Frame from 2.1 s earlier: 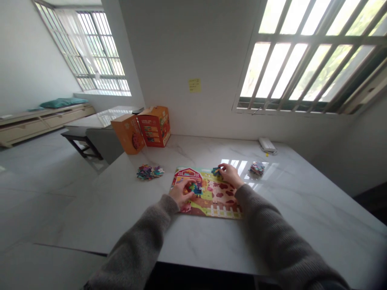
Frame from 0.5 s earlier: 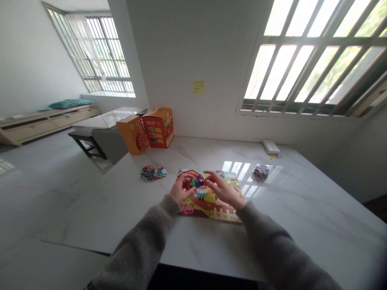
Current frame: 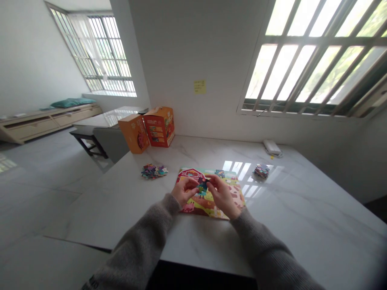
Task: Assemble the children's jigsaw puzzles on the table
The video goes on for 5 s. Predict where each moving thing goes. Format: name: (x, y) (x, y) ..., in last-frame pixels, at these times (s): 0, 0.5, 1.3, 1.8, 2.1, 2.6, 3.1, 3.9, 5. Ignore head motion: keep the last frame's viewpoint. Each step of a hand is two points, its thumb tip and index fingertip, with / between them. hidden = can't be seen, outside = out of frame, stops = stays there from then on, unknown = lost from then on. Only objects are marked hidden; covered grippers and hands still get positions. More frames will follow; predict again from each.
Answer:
purple and green jigsaw piece: (203, 184) (204, 188) (201, 181) (201, 184) (204, 182) (211, 187) (240, 193) stops
left hand: (201, 190)/(197, 185) (199, 192)/(199, 177) (199, 189)/(198, 175) (199, 191)/(199, 176) (193, 183)/(196, 175) (194, 184)/(197, 178) (197, 186)/(198, 183) (167, 171)/(169, 169) (187, 181)/(185, 178)
right hand: (207, 183)/(205, 178) (209, 183)/(207, 181) (205, 189)/(205, 175) (206, 191)/(205, 177) (209, 189)/(207, 176) (217, 192)/(215, 180) (244, 198)/(241, 189) (245, 195)/(241, 188) (235, 189)/(231, 182)

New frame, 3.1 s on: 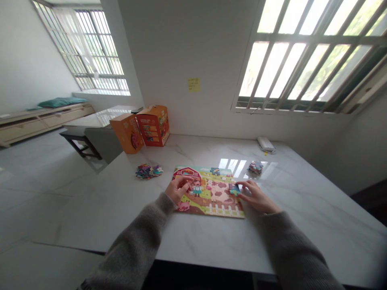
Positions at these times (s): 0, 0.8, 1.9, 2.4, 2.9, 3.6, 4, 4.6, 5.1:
teal and white jigsaw piece: hidden hidden (182, 180) (209, 195) (220, 210) stops
green and orange jigsaw piece: hidden hidden hidden hidden hidden hidden hidden (156, 171) (188, 184)
left hand: (191, 184)/(193, 181) (161, 170)/(164, 168) (182, 180)/(179, 177) (208, 200)/(208, 195) (222, 218)/(222, 211) (219, 210)/(220, 207) (159, 175)/(160, 171) (155, 176)/(156, 171) (185, 193)/(184, 186)
right hand: (238, 194)/(235, 185) (239, 191)/(235, 184) (229, 186)/(225, 180) (212, 190)/(208, 185) (234, 186)/(230, 184) (230, 189)/(225, 187) (229, 189)/(224, 187) (229, 189)/(224, 187) (201, 188)/(198, 179)

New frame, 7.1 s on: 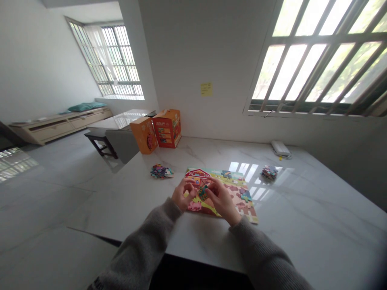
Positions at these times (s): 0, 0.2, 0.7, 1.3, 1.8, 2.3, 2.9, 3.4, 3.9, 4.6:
green and orange jigsaw piece: (203, 192) (203, 193) (201, 189) (246, 209) (247, 211) (248, 213) (248, 213) (248, 213) (248, 213) (251, 214)
left hand: (197, 190)/(196, 186) (201, 191)/(201, 185) (198, 189)/(198, 184) (200, 196)/(203, 195) (236, 219)/(240, 210) (235, 220)/(236, 212) (229, 218)/(230, 211) (227, 217)/(231, 207) (227, 213)/(229, 205) (245, 204)/(250, 196)
right hand: (206, 189)/(205, 180) (206, 190)/(206, 179) (207, 197)/(204, 185) (245, 212)/(241, 203) (256, 220)/(251, 212) (258, 222)/(254, 217) (257, 221)/(253, 217) (257, 222)/(254, 217) (257, 222)/(254, 215) (259, 222)/(254, 213)

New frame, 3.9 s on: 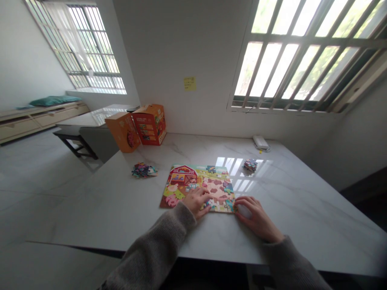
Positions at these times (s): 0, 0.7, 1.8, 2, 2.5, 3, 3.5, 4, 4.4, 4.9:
purple and green jigsaw piece: (228, 187) (228, 189) (228, 191) (228, 191) (228, 191) (228, 191) (230, 191) (232, 194) stops
left hand: (210, 207)/(213, 199) (228, 196)/(232, 189) (222, 198)/(226, 199) (222, 199)/(227, 199) (223, 200)/(227, 199) (222, 198)/(226, 198) (223, 198)/(227, 197) (224, 202)/(229, 200) (225, 202)/(229, 201) (194, 179)/(198, 178)

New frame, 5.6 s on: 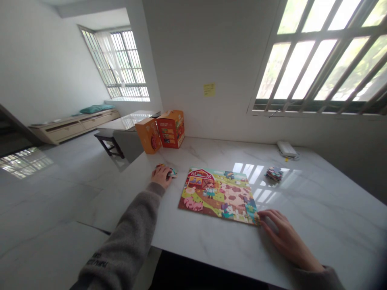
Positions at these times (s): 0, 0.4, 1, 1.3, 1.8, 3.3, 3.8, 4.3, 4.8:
turquoise and white jigsaw piece: (173, 173) (174, 172) (180, 169) (218, 196) (247, 210) (241, 213) stops
left hand: (170, 177)/(172, 173) (170, 176)/(171, 174) (180, 174)/(179, 172) (219, 202)/(219, 196) (240, 219)/(240, 213) (228, 220)/(233, 211) (229, 219)/(234, 212) (234, 219)/(237, 216) (232, 220)/(240, 216)
right hand: (262, 222)/(258, 217) (263, 222)/(259, 215) (266, 219)/(262, 208) (268, 208)/(262, 203) (259, 217)/(249, 216) (252, 223)/(246, 222) (253, 223)/(245, 222) (252, 223)/(245, 222) (251, 221)/(242, 215)

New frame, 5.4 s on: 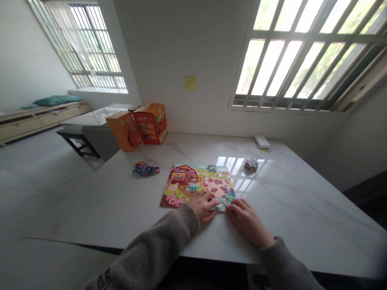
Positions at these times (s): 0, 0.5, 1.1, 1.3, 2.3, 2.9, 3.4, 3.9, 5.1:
dark purple jigsaw piece: hidden (154, 171) (160, 171) (172, 180) (171, 188) (172, 186) (170, 184) (170, 184) hidden
dark navy jigsaw piece: hidden hidden hidden hidden (152, 172) (152, 172) (152, 172) (152, 172) (182, 188)
left hand: (214, 211)/(219, 203) (156, 175)/(157, 172) (159, 176)/(160, 172) (167, 184)/(168, 181) (169, 183)/(167, 179) (167, 182)/(164, 180) (163, 183)/(167, 182) (163, 183)/(167, 182) (175, 193)/(178, 192)
right hand: (231, 211)/(227, 213) (235, 209)/(230, 207) (237, 207)/(232, 204) (237, 206)/(232, 202) (174, 193)/(170, 181) (173, 193)/(169, 184) (171, 189)/(171, 183) (171, 188)/(169, 183) (185, 185)/(181, 178)

